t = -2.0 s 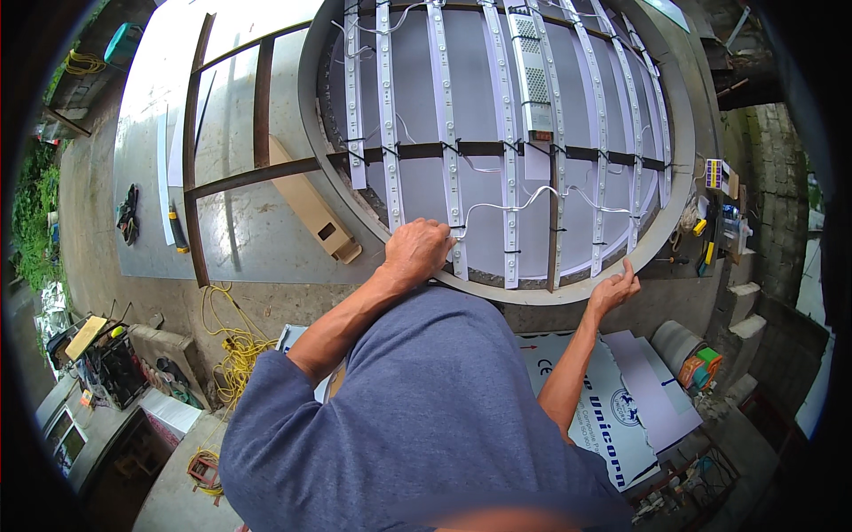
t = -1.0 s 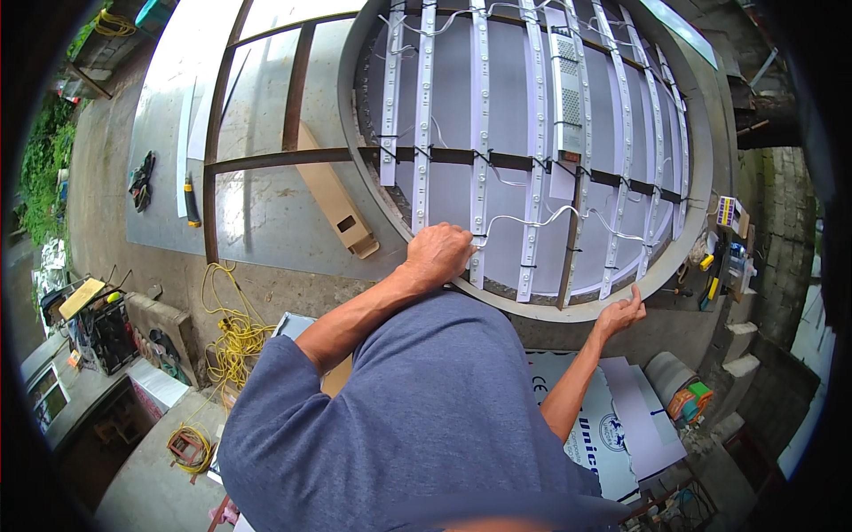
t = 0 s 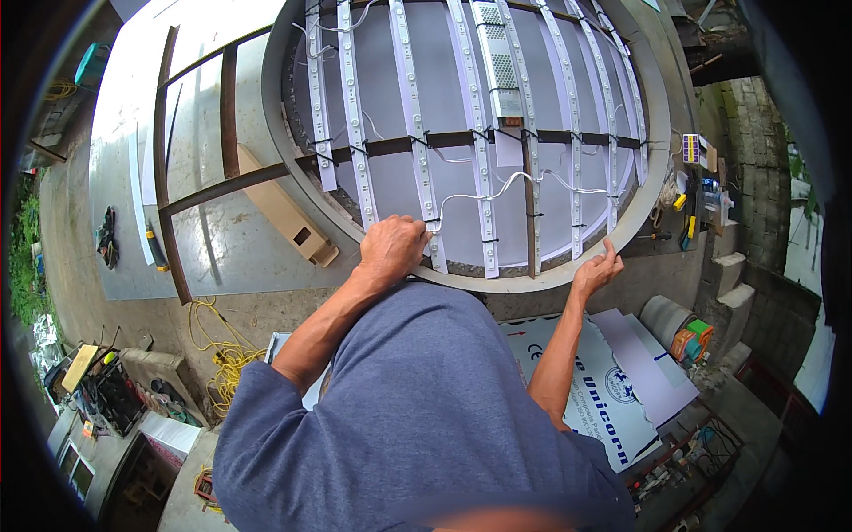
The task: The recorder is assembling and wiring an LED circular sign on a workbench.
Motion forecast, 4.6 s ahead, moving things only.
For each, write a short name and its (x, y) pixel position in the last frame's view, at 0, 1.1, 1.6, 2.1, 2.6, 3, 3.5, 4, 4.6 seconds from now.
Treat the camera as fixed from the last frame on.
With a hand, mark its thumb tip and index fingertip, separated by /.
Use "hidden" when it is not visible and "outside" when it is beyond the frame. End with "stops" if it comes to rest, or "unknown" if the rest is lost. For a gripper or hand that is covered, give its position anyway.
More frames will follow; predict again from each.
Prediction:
left hand: (429, 238)/(414, 238) (426, 240)/(412, 242) (424, 237)/(414, 234) (409, 234)/(411, 214) (406, 230)/(397, 224) (409, 226)/(400, 222) (431, 222)/(428, 204) (503, 200)/(506, 162) (515, 191)/(511, 182)
right hand: (603, 258)/(608, 239) (599, 263)/(605, 242) (597, 259)/(605, 241) (632, 223)/(637, 209) (628, 194)/(622, 173) (630, 187)/(623, 174) (617, 190)/(613, 188) (610, 192)/(607, 192) (614, 194)/(607, 195)

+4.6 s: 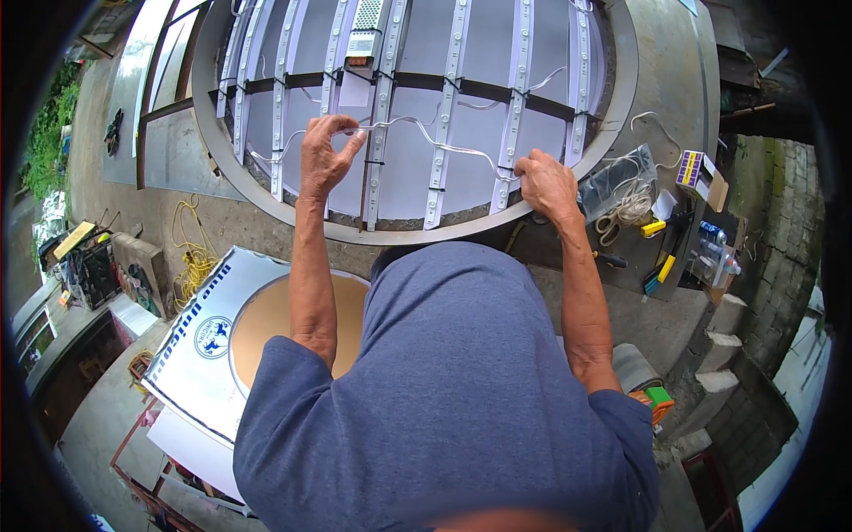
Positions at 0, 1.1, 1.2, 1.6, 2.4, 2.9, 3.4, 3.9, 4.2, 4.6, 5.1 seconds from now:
left hand: (361, 134)/(356, 124) (359, 131)/(359, 121) (363, 129)/(363, 118) (361, 133)/(360, 123) (363, 131)/(361, 122) (365, 132)/(360, 118) (346, 131)/(338, 112) (267, 164)/(261, 158) (265, 173)/(256, 157) stops

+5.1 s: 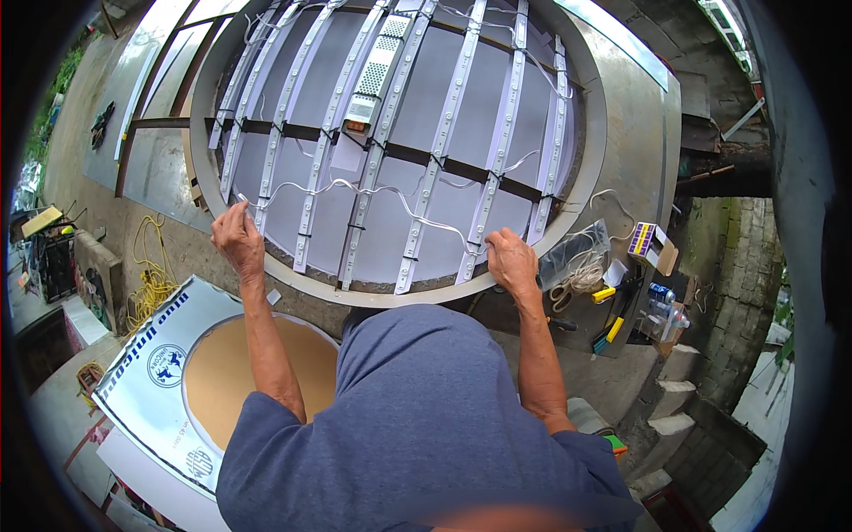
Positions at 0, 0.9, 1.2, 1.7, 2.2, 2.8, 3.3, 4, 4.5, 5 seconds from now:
left hand: (247, 218)/(246, 202) (245, 218)/(246, 205) (245, 220)/(246, 207) (243, 225)/(244, 212) (243, 228)/(244, 214) stops
right hand: (494, 248)/(492, 244) (493, 238)/(493, 234) (546, 170)/(544, 163) (566, 96)/(565, 89) (564, 94)/(569, 87) (573, 98)/(572, 90) stops

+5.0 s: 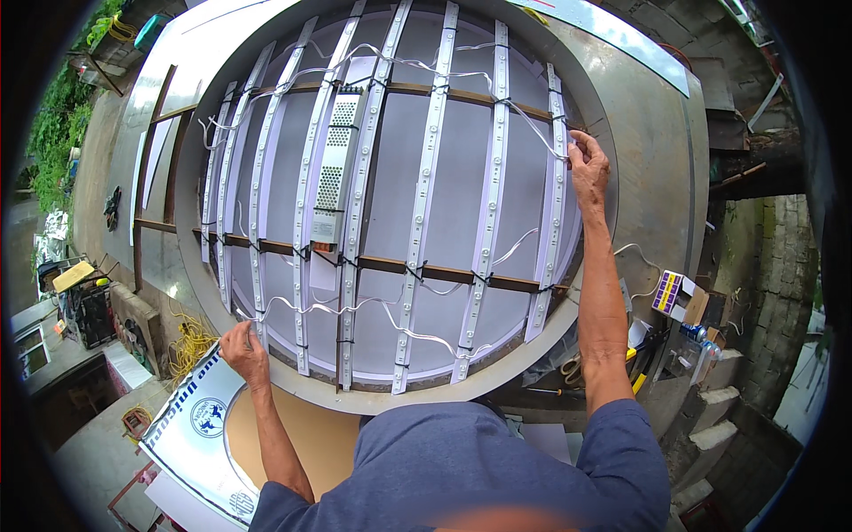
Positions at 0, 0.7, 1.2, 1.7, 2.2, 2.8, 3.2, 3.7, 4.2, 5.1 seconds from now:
left hand: (250, 334)/(248, 324) (274, 234)/(275, 219) (465, 60)/(465, 52) (465, 37)/(478, 23) (470, 48)/(476, 43) (481, 53)/(479, 53) (474, 38)/(480, 36) (403, 59)/(412, 54) (419, 64)/(426, 55) (415, 311)/(415, 305)
right hand: (572, 145)/(572, 134) (572, 146)/(570, 134) (570, 154)/(567, 141) (564, 152)/(562, 148) (556, 154)/(558, 150) (567, 163)/(566, 154) (573, 166)/(569, 152) (575, 160)/(567, 144) (580, 157)/(571, 139) (515, 254)/(506, 252)

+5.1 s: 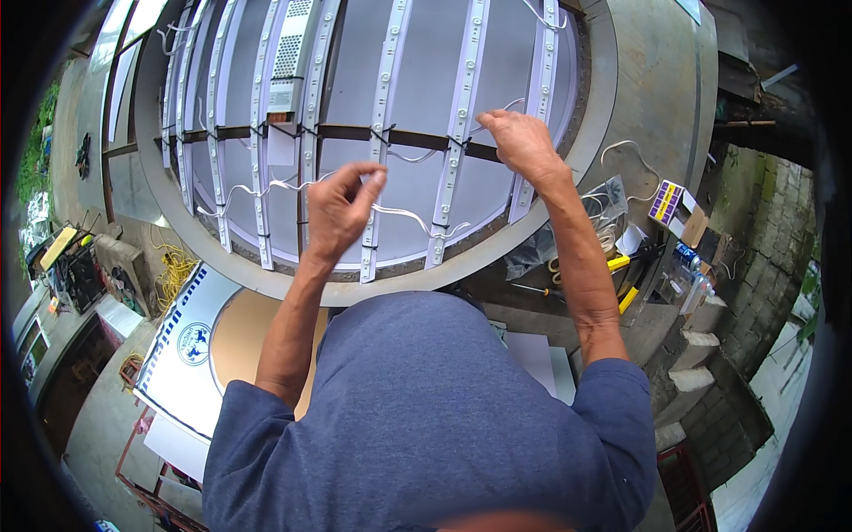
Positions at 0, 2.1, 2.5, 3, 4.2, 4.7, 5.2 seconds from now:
left hand: (381, 178)/(382, 172) (355, 267)/(352, 260) stops
right hand: (500, 126)/(490, 126) (569, 28)/(549, 19) (569, 17)/(555, 3) (564, 27)/(546, 23) (563, 86)/(551, 92) (577, 84)/(576, 82) (584, 105)/(581, 91)

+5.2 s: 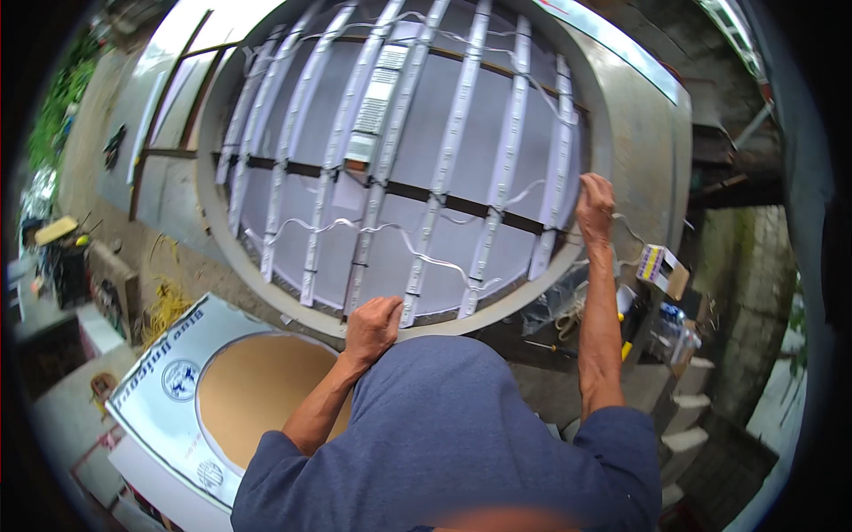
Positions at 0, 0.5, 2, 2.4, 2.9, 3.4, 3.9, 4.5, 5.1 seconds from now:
round metal LED sign frame: (402, 153) (402, 153) (404, 151) (405, 153) (418, 148) (418, 153) (412, 155) (405, 153) (402, 132)
left hand: (401, 307)/(400, 302) (406, 307)/(404, 301) (270, 270)/(271, 268) (262, 262)/(262, 261) (261, 256)/(262, 257) (265, 251)/(265, 253) (259, 236)/(262, 237) (269, 210)/(272, 213) (262, 190)/(266, 191)
right hand: (590, 191)/(588, 179) (596, 191)/(592, 181) (596, 206)/(595, 198) (592, 218)/(591, 209) (592, 225)/(590, 214) (594, 228)/(592, 216) (595, 237)/(596, 226) (600, 245)/(601, 233) (599, 252)/(600, 239)

